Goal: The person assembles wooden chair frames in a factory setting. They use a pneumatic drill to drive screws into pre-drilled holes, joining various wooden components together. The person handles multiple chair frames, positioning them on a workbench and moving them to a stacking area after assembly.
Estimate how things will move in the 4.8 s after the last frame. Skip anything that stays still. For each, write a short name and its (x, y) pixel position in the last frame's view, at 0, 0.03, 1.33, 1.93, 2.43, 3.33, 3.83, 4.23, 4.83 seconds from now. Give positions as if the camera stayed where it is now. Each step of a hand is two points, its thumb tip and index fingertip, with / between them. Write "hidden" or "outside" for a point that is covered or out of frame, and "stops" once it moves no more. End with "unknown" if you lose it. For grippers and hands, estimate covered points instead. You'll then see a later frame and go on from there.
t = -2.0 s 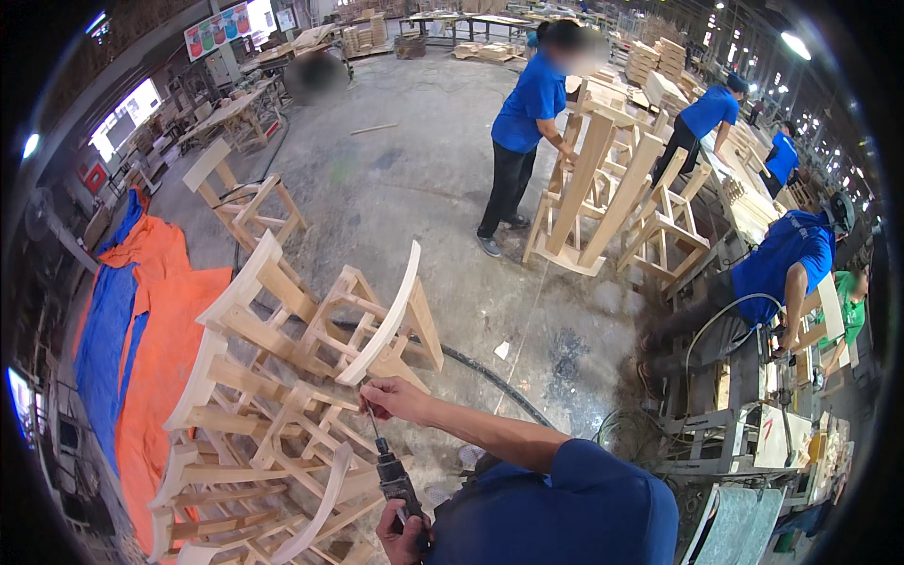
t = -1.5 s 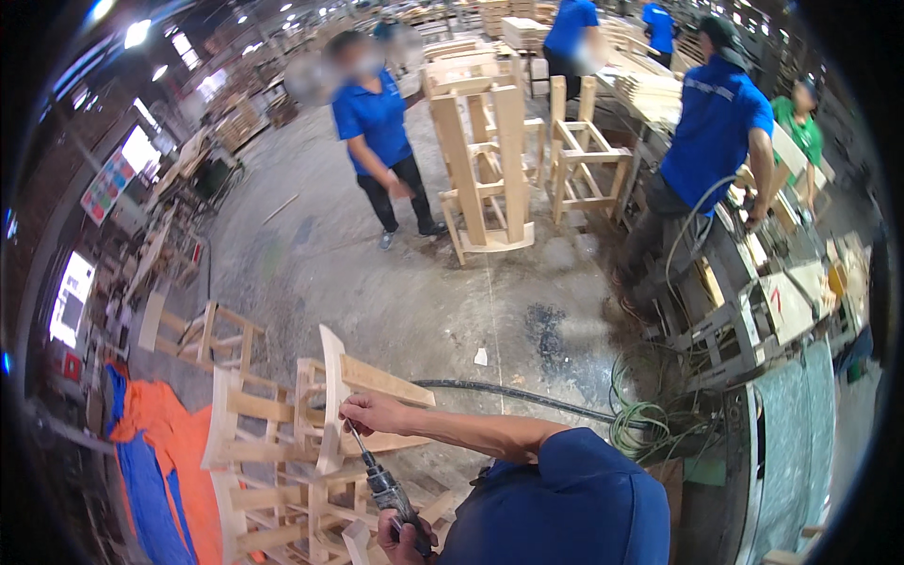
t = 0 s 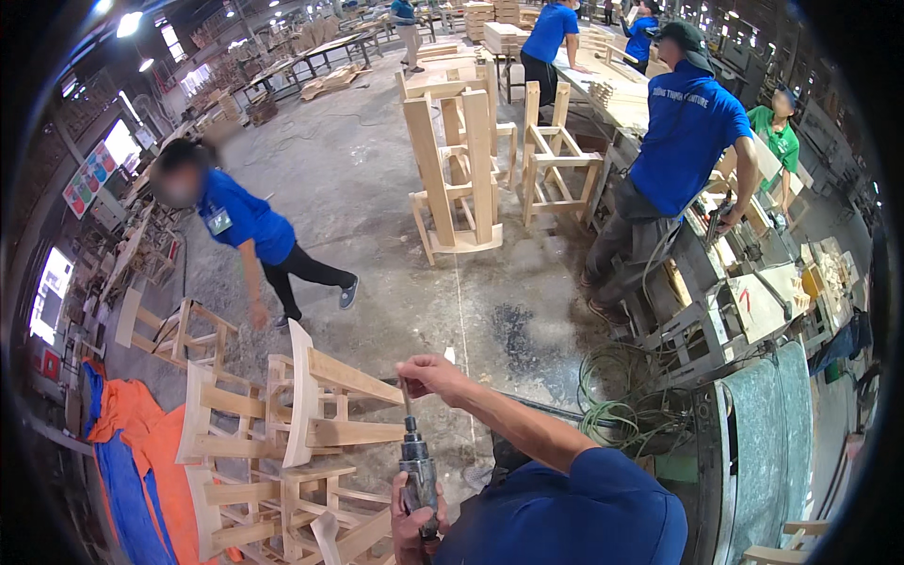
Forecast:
pneumatic drill: (417, 473) (423, 469) (564, 173) (542, 179) (572, 214) (527, 155) (515, 152) (507, 154) (468, 152)
left hand: (423, 508)/(400, 470) (429, 506)/(406, 465) (556, 171)/(556, 171) (543, 169)/(536, 187) (568, 202)/(573, 223) (529, 153)/(536, 158) (519, 147)/(516, 154) (522, 145)/(517, 151) (466, 154)/(468, 148)
right hand: (395, 363)/(399, 376) (406, 358)/(409, 373) (587, 155)/(582, 163) (570, 260)/(586, 261) (587, 287)/(589, 286) (511, 132)/(508, 142) (478, 145)/(482, 149) (470, 143)/(472, 145) (475, 134)/(474, 138)

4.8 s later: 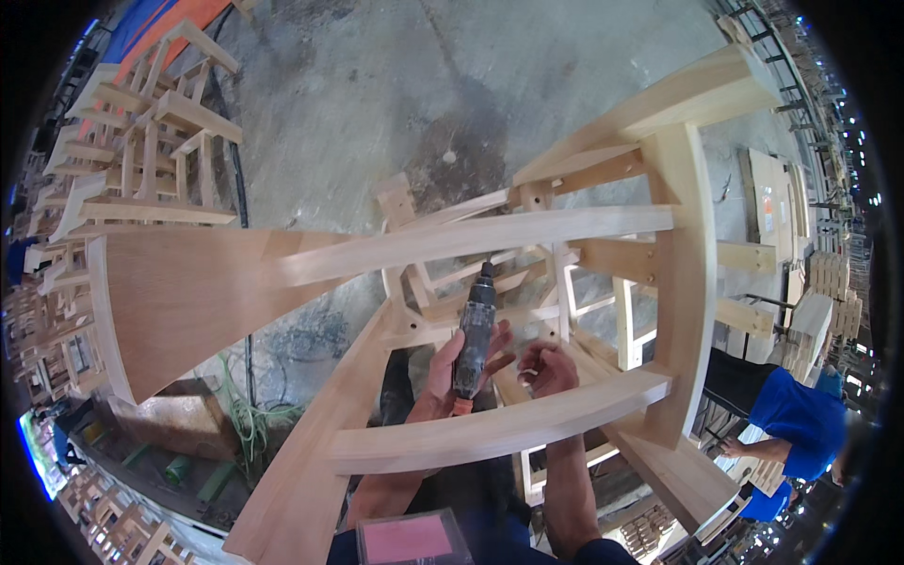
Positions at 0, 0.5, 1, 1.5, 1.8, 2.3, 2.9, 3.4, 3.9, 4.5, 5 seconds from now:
pneumatic drill: (475, 332) (489, 306) (500, 317) (503, 306) (501, 310) (494, 337) (303, 523) (208, 438) (191, 401) (70, 300) hidden
wooden chair frame: (473, 290) (473, 290) (473, 290) (473, 290) (473, 290) (473, 290) (473, 290) (483, 296) (478, 264) (318, 222) (227, 84)
left hand: (458, 329)/(499, 325) (469, 296)/(515, 288) (483, 316)/(517, 303) (481, 303)/(527, 294) (478, 304)/(527, 292) (488, 359)/(506, 346) (316, 491)/(326, 496) (250, 491)/(260, 444) (229, 428)/(242, 400) (81, 345)/(93, 292) unknown
right hand: (548, 347)/(538, 340) (510, 339)/(505, 335) (507, 347)/(511, 351) (522, 351)/(516, 348) (521, 342)/(520, 335) (517, 375)/(519, 377) (615, 417)/(609, 415) (656, 317)/(639, 318) (643, 269)/(624, 277) (591, 101)/(519, 118) unknown

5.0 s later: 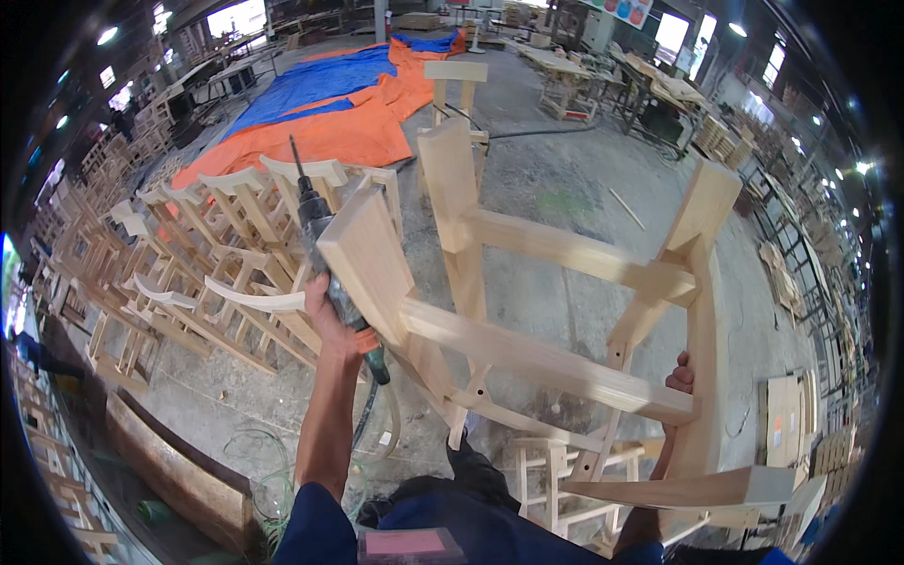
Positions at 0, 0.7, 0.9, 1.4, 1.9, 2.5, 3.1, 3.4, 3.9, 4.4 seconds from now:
pneumatic drill: (322, 243) (391, 254) (402, 282) (436, 315) (435, 303) (442, 260) (462, 243) (455, 247) (464, 251) (487, 242)
wooden chair frame: (540, 367) (547, 312) (555, 303) (550, 281) (520, 282) (522, 310) (475, 311) (454, 318) (436, 311) (449, 285)
left hand: (323, 273)/(349, 256) (393, 268)/(407, 255) (407, 280)/(419, 282) (436, 312)/(450, 314) (433, 298)/(445, 297) (449, 264)/(456, 264) (469, 254)/(467, 253) (462, 258)/(458, 257) (469, 265)/(463, 263) (490, 254)/(486, 253)
right hand: (707, 367)/(688, 358) (621, 243)/(611, 240) (632, 227)/(621, 227) (603, 197)/(593, 198) (574, 246)/(565, 251) (586, 368)/(574, 371) (531, 372)/(521, 371) (517, 367)/(508, 364) (508, 362)/(500, 357) (515, 346)/(508, 342)

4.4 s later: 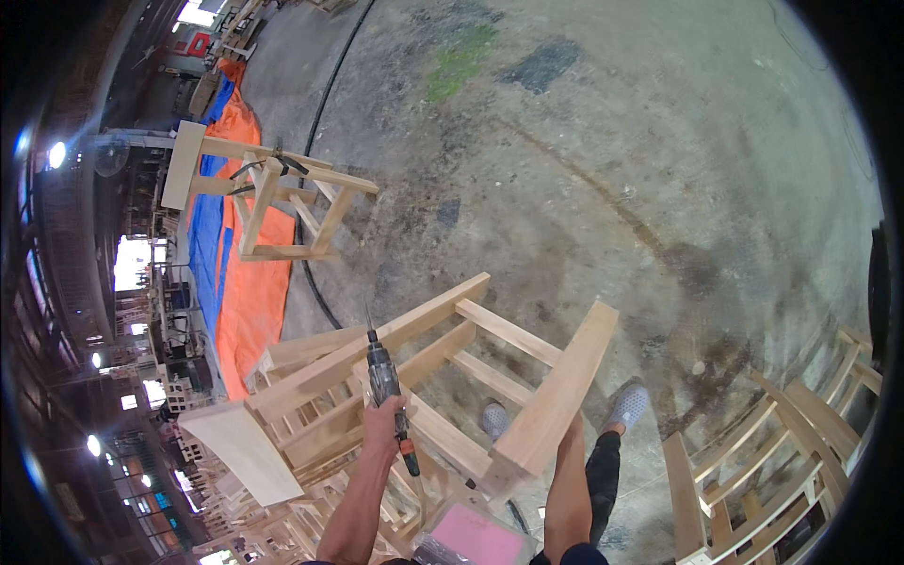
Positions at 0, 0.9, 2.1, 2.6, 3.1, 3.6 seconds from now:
pneumatic drill: (384, 384) (419, 505) (433, 526) (439, 523) (426, 524) (420, 539)
wooden chair frame: (431, 403) (492, 379) (473, 396) stops
left hand: (405, 401)/(401, 397) (426, 528)/(423, 522) (436, 549)/(432, 543) (439, 548)/(435, 541) (429, 547)/(426, 541) (418, 561)/(421, 539)
right hand: (573, 397)/(560, 393) (636, 405)/(625, 401) (529, 424)/(546, 434) (524, 421)/(545, 451) (514, 427)/(531, 458) (488, 502)/(496, 491)

